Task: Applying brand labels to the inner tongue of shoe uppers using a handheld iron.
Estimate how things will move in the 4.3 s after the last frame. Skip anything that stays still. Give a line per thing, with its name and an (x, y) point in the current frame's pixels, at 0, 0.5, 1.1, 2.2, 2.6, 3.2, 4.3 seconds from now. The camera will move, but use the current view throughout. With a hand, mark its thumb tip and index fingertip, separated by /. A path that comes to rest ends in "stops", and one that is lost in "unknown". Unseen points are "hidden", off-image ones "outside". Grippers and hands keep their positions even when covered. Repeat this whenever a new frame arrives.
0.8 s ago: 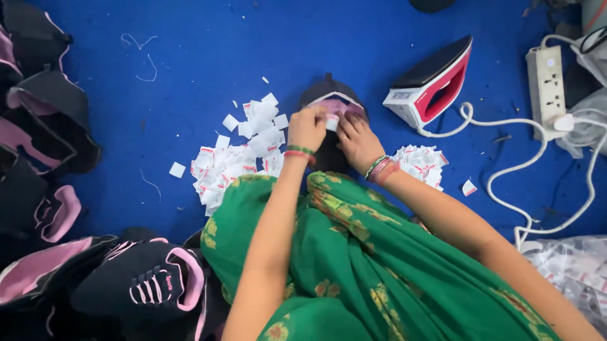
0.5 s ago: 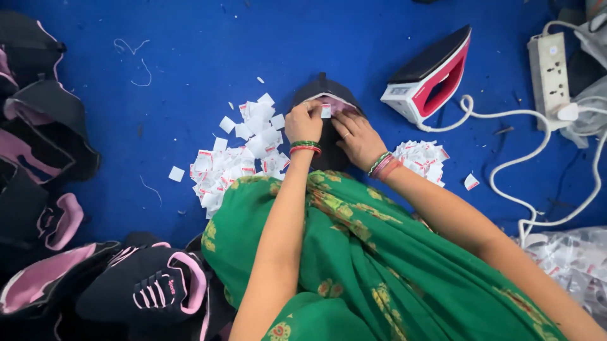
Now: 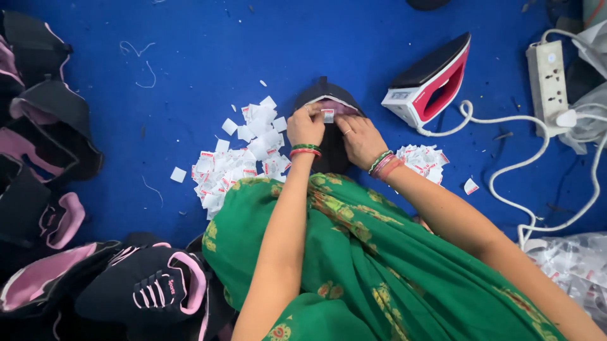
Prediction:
red and white iron: (430, 86) (430, 86) (430, 86) (429, 84) (430, 75) (372, 128) (361, 125)
left hand: (322, 111)/(321, 105) (319, 129)/(323, 112) (318, 132)/(319, 108) (319, 137)/(322, 113) (321, 132)/(324, 109) (319, 133)/(322, 109) (313, 136)/(312, 118)
right hand: (348, 139)/(335, 117) (342, 138)/(330, 112) (341, 131)/(327, 108) (448, 86)/(460, 82) (446, 60)/(474, 40) (338, 132)/(341, 105) (337, 116)/(336, 94)

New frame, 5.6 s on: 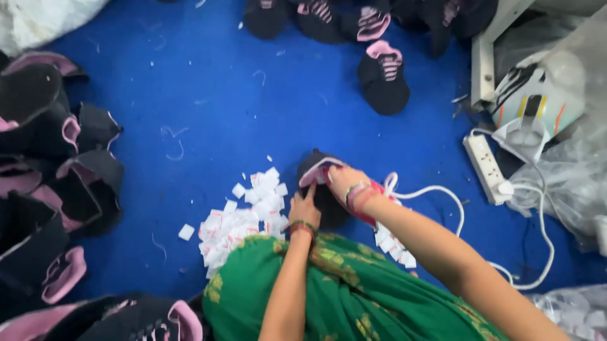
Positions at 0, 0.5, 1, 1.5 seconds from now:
right hand: (332, 178)/(335, 173) (332, 183)/(336, 172) (331, 186)/(329, 170) (339, 196)/(333, 181)

